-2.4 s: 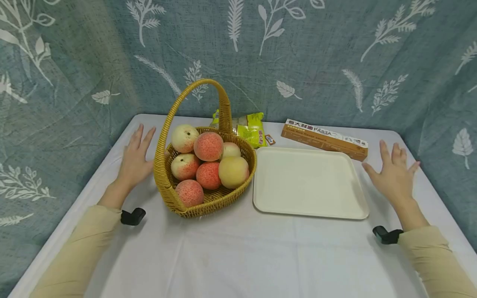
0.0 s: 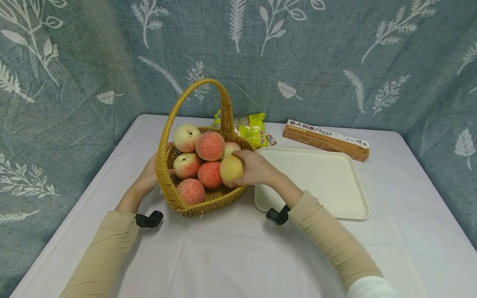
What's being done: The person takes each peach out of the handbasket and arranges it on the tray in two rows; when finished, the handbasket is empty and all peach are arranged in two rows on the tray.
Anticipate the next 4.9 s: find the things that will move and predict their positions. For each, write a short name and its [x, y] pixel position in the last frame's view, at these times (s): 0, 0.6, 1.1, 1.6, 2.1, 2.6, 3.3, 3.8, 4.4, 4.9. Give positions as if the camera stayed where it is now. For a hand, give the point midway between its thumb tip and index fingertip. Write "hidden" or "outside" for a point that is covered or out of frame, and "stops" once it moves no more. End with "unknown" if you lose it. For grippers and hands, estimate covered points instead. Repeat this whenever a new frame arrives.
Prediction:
yellow peach with a pink blush: [233, 171] [234, 167] [242, 160] [256, 147] [271, 142] [275, 147] [272, 151] [271, 148] stops
right hand: [222, 168] [223, 163] [231, 155] [245, 144] [260, 139] [264, 142] [260, 147] [259, 144] [263, 144] [265, 145]

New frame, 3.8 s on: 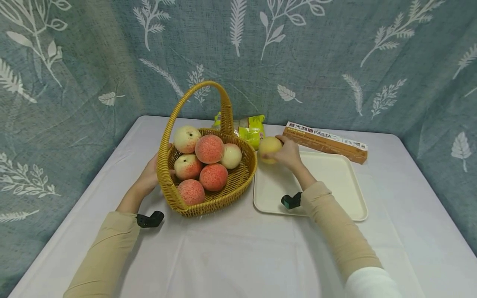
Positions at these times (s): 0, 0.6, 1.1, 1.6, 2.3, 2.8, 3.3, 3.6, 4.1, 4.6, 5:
right hand: [259, 146] [263, 146] [265, 147] [263, 148] [259, 152] [260, 147] [239, 135] [217, 138] [204, 142] [200, 145] [201, 145]

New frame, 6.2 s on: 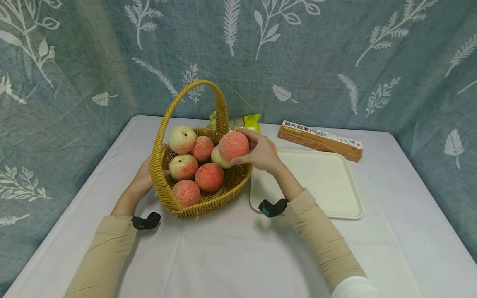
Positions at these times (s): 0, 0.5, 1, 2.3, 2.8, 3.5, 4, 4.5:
pink peach: [233, 147] [240, 147] [259, 143] [291, 152] [290, 153] stops
right hand: [224, 145] [231, 144] [249, 140] [280, 150] [280, 150] [283, 153] [282, 151] [274, 136]

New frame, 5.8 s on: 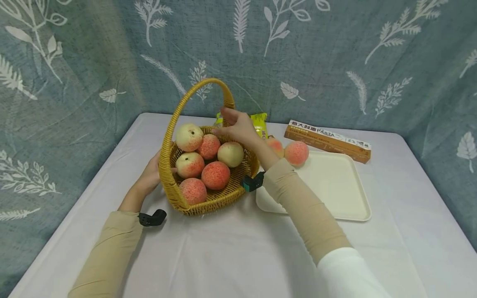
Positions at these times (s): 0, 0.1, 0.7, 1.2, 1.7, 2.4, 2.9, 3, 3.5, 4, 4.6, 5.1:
cream and pink peach: [189, 137] [189, 137] [189, 138] [189, 138] [193, 136] [209, 136] [224, 139] [228, 141] [248, 144] [268, 149] [298, 154] [316, 157]
right hand: [209, 121] [205, 119] [184, 132] [179, 137] [181, 136] [202, 132] [215, 137] [218, 138] [240, 141] [260, 145] [289, 151] [307, 156]

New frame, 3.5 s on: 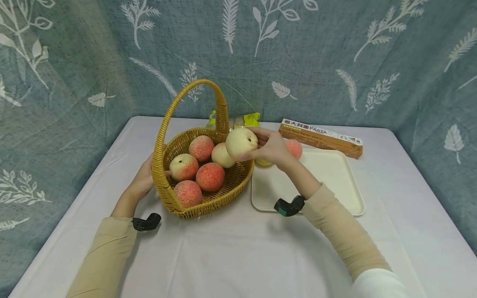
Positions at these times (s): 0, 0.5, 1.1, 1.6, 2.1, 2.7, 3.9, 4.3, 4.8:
cream and pink peach: [241, 144] [261, 148] [291, 152] [309, 155] [318, 157] [315, 153] stops
right hand: [234, 142] [253, 145] [283, 150] [300, 154] [308, 154] [306, 150] stops

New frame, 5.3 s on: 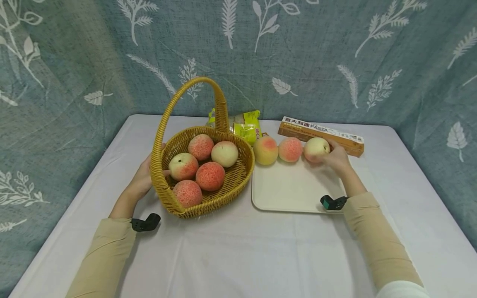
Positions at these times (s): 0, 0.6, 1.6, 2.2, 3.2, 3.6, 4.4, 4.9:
right hand: [307, 148] [305, 150] [306, 147] [305, 147] [289, 133] [257, 139] [209, 165] [200, 168]

